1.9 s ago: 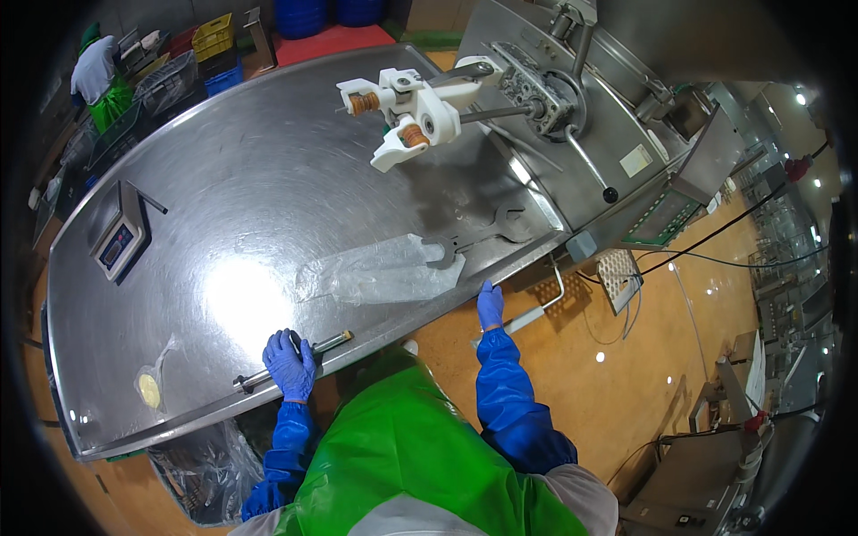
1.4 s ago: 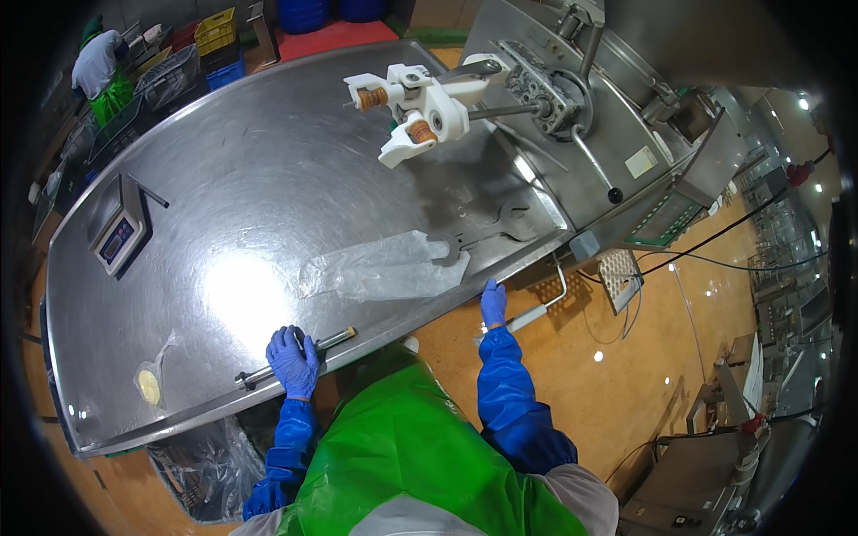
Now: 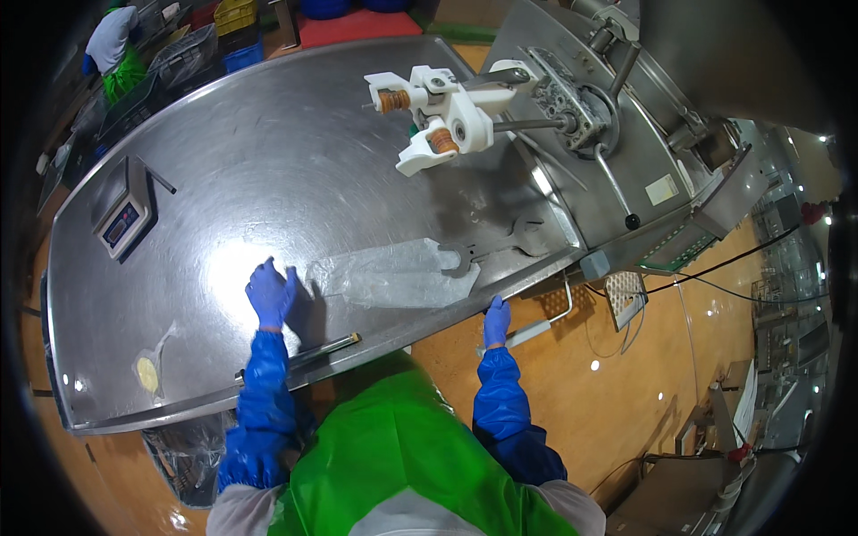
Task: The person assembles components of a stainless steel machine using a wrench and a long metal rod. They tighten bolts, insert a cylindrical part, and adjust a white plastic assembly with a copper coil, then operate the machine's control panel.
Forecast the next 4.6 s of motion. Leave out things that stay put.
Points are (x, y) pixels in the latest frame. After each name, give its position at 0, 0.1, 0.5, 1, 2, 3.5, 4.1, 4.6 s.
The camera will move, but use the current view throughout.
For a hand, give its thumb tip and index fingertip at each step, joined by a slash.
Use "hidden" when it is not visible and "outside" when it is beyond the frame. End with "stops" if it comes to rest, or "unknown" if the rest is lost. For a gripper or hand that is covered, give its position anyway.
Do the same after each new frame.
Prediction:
white plastic assembly with copper-coloured coils: (440, 117) (440, 117) (440, 117) (440, 117) (432, 104) stops
left hand: (290, 270)/(269, 260) (258, 262)/(235, 254) (245, 251)/(218, 243) unknown
right hand: (496, 295)/(493, 298) (484, 290)/(486, 289) (480, 294)/(488, 303) (487, 296)/(490, 304) (477, 300)/(484, 308) (477, 298)/(485, 307) (490, 322)/(494, 328) (486, 333)/(477, 337)

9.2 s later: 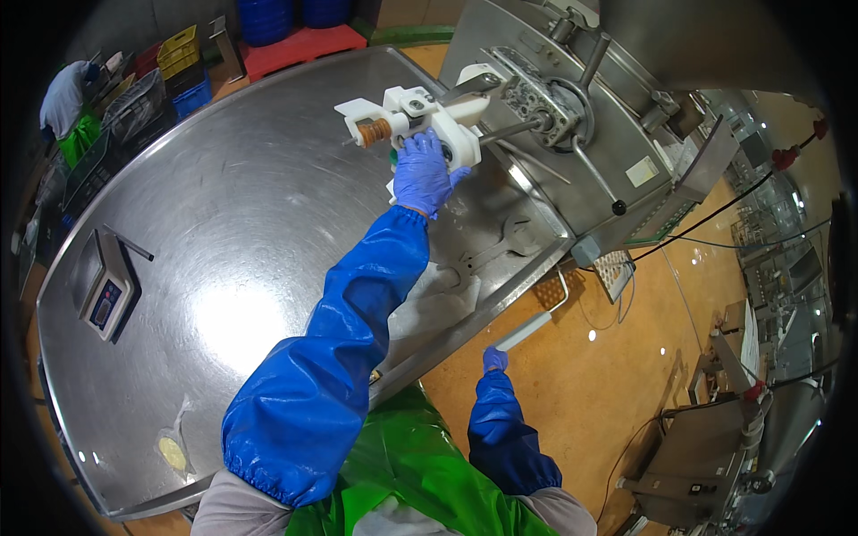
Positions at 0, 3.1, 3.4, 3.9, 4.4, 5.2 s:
white plastic assembly with copper-coloured coils: (418, 122) (427, 139) (424, 131) (419, 124) stops

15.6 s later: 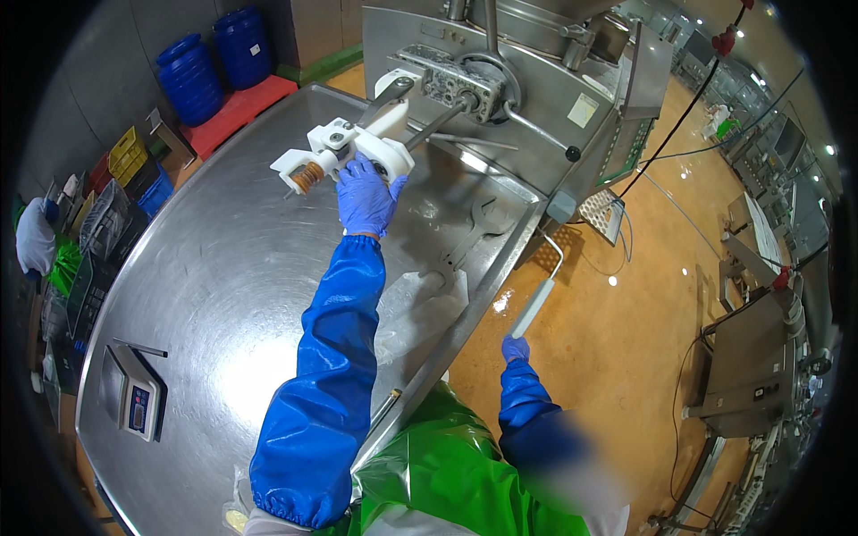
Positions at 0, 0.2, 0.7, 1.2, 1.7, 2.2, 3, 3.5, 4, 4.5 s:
white plastic assembly with copper-coloured coils: (345, 151) (348, 150) (344, 151) (348, 151) (330, 153) (312, 154) stops
thin metal rod: (476, 141) (476, 141) (476, 141) (476, 141) (452, 157) (398, 205) (398, 205) (398, 205) (398, 205) hidden
left hand: (404, 179)/(360, 158) (407, 177)/(362, 156) (403, 179)/(359, 157) (407, 178)/(363, 155) (388, 181)/(346, 153) (415, 147)/(392, 152) (413, 133)/(392, 165) (415, 137)/(393, 160) (416, 145)/(390, 155) (457, 116)/(446, 105)
right hand: (506, 333)/(513, 342) (508, 333)/(514, 343) (506, 334)/(513, 344) (522, 293)/(540, 289) (464, 171)/(476, 178) (432, 233)/(427, 236) (490, 243)/(495, 250) (489, 247)/(494, 253) stops

